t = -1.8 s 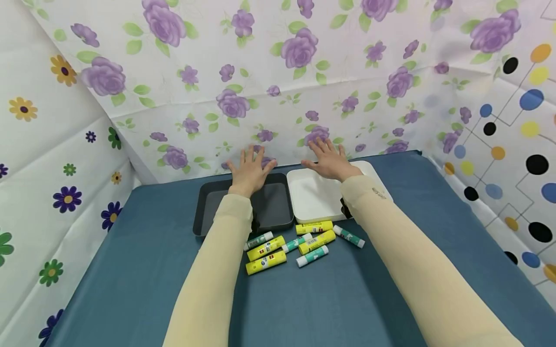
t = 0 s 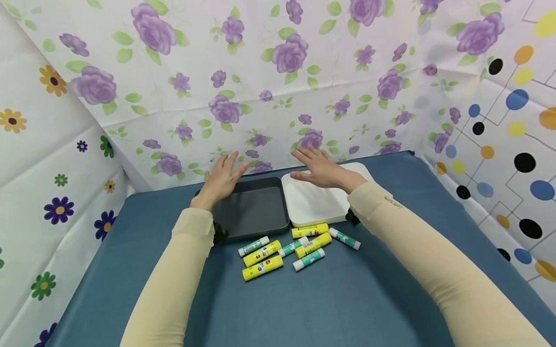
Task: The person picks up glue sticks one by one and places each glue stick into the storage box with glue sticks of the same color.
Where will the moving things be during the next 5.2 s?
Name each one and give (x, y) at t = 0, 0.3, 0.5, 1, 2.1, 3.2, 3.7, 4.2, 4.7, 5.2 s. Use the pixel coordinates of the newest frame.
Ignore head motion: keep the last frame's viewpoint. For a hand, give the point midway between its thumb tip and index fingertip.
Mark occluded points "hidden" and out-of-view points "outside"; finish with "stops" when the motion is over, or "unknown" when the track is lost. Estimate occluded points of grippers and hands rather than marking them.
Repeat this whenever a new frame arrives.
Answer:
right hand: (289, 164) (289, 168) (287, 170) (285, 172) (275, 183) (277, 206) (283, 220) (290, 233) (293, 246) (297, 252)

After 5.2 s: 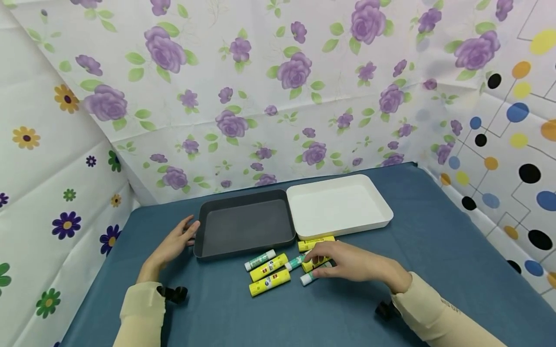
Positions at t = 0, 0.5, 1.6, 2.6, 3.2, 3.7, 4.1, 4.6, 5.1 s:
green and white glue stick: (316, 274) (316, 274) (316, 279) (318, 280) (320, 261) (322, 237) (324, 221) (324, 210) (323, 196)
right hand: (304, 266) (306, 272) (309, 278) (311, 278) (313, 259) (315, 236) (317, 220) (317, 209) (316, 195)

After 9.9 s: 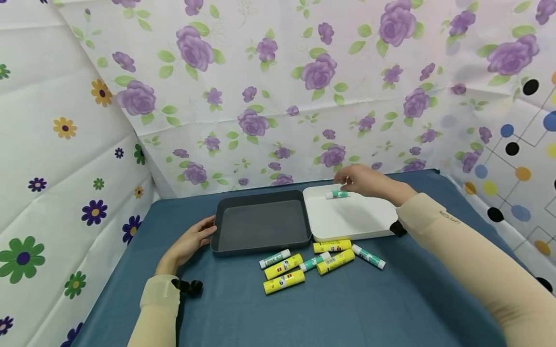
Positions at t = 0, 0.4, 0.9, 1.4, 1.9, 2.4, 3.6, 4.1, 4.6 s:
right hand: (333, 187) (338, 192) (337, 204) (335, 209) (331, 219) (326, 232) (327, 258) stops

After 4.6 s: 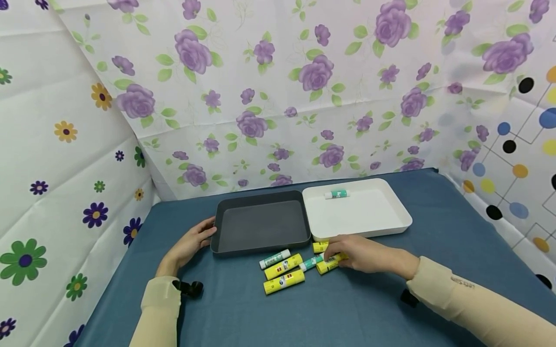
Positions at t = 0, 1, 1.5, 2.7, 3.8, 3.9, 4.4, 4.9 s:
yellow glue stick: (334, 262) (323, 243) (316, 231) (283, 199) (265, 194) (265, 194) (261, 199) (263, 205)
right hand: (327, 262) (314, 240) (308, 228) (276, 197) (258, 192) (258, 193) (255, 198) (257, 204)

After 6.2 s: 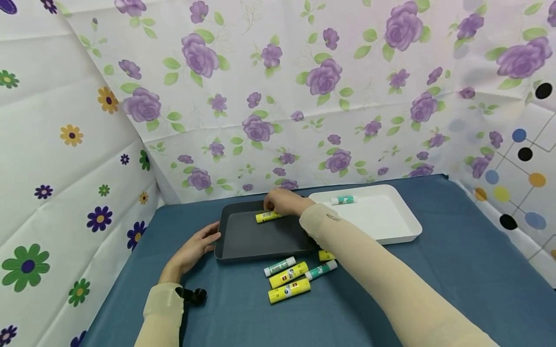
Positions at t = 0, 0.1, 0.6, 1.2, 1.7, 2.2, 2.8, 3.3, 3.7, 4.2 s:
right hand: (267, 208) (269, 206) (273, 202) (290, 201) (309, 206) (340, 220) (363, 235) (369, 249) (370, 256) (368, 260)

